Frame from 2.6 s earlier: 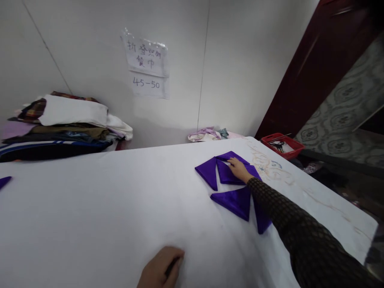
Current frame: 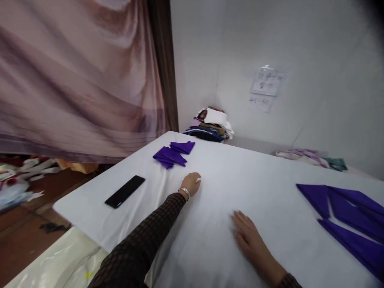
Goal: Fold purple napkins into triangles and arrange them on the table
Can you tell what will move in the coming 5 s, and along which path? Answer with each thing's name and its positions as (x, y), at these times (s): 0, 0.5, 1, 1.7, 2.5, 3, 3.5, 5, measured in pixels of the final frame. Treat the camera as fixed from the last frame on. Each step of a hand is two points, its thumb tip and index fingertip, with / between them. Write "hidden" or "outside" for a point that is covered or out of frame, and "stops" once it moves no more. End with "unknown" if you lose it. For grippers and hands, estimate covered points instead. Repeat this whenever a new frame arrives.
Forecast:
purple satin napkin: (172, 156) (169, 154) (230, 207) (247, 235) (235, 225) (237, 234) (236, 254) (246, 210)
left hand: (199, 181)/(201, 178) (182, 152)/(181, 157) (241, 243)/(245, 241) (235, 224)/(242, 223) (224, 213)/(226, 207) (241, 224)/(239, 225) (247, 228)/(248, 245) unknown
right hand: (236, 233)/(230, 218) (235, 237)/(230, 223) (250, 222)/(252, 206) (266, 232)/(265, 214) (257, 224)/(255, 227) (241, 239)/(233, 234) (251, 229)/(247, 229) (320, 205)/(316, 202)

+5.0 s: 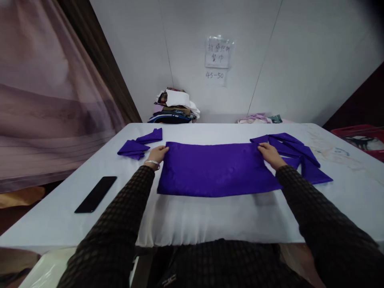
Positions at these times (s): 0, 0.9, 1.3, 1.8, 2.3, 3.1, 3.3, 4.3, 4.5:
purple satin napkin: (216, 169) (209, 173) (209, 171) (213, 173) (216, 110) (210, 188) (210, 183) (211, 173) (211, 173)
right hand: (259, 147)/(258, 147) (228, 155)/(227, 157) (233, 152)/(231, 153) (248, 180)/(247, 178) (314, 103)/(306, 100) (272, 201)/(268, 201) (262, 181)/(260, 179) (241, 154)/(241, 151) (242, 154)/(242, 151)

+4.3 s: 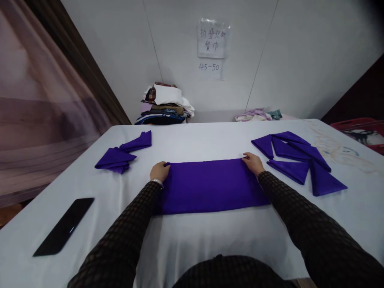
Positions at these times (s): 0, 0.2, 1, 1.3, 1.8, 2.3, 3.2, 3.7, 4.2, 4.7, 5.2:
left hand: (169, 165)/(168, 166) (168, 165)/(167, 164) (167, 165)/(163, 162) (196, 201)/(197, 188) (198, 202)/(196, 188) (198, 203)/(198, 188) (199, 203)/(197, 189) (189, 197)/(182, 184) (192, 193)/(182, 181) (194, 193)/(185, 182) (181, 204)/(173, 190)
right hand: (243, 159)/(242, 155) (244, 159)/(243, 155) (244, 158)/(243, 153) (200, 211)/(198, 190) (252, 201)/(255, 186) (245, 161)/(246, 161) (247, 159)/(246, 159) (214, 211)/(211, 194) (226, 214)/(224, 196) (259, 213)/(257, 193) (238, 221)/(235, 201)

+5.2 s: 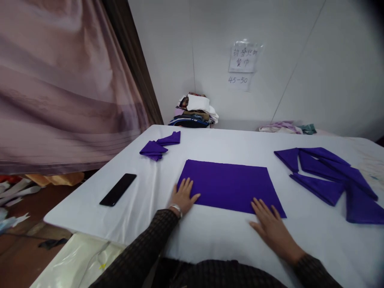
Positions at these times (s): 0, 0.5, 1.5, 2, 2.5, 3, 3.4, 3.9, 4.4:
left hand: (199, 194)/(193, 181) (216, 174)/(212, 165) (200, 166)/(193, 159) (210, 177)/(205, 166) (211, 190)/(207, 177) (213, 189)/(210, 177) (183, 186)/(177, 175) (196, 193)/(191, 180) (210, 176)/(206, 166)
right hand: (251, 223)/(249, 204) (221, 187)/(225, 174) (242, 172)/(245, 165) (222, 202)/(225, 183) (277, 212)/(283, 198) (226, 204)/(231, 186) (271, 219)/(277, 203) (239, 217)/(240, 198) (223, 189)/(227, 175)

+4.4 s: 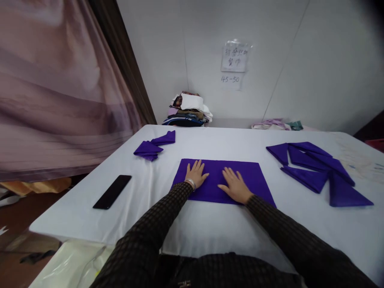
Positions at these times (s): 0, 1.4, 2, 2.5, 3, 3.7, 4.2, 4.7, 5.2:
purple satin napkin: (221, 181) (221, 181) (221, 181) (221, 181) (221, 181) (220, 183) (236, 206) (244, 194) (246, 192)
left hand: (207, 173)/(203, 164) (207, 175)/(203, 164) (206, 186)/(202, 172) (205, 189)/(201, 175) unknown
right hand: (220, 185)/(223, 172) (230, 195)/(232, 179) (266, 205)/(270, 191) (225, 214)/(227, 191) (257, 213)/(260, 195) (207, 219)/(206, 194) (224, 229)/(218, 230) (260, 198)/(256, 196) (267, 193)/(264, 189)

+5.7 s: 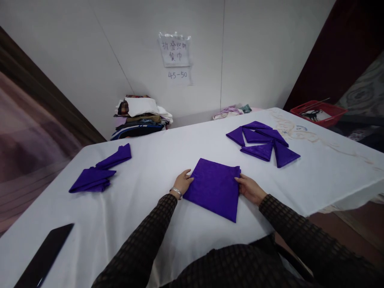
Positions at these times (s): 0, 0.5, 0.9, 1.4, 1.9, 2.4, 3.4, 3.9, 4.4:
left hand: (194, 178)/(193, 170) (193, 177)/(193, 170) (195, 176)/(194, 168) (211, 192)/(208, 178) (211, 194)/(208, 180) (211, 192)/(207, 178) (211, 192)/(207, 178) (214, 190)/(210, 177) (247, 240)/(243, 206)
right hand: (234, 180)/(232, 175) (236, 175)/(240, 179) (236, 173)/(234, 173) (221, 183)/(224, 170) (213, 221)/(210, 195) (213, 212)/(211, 188) (203, 181)/(202, 167) unknown

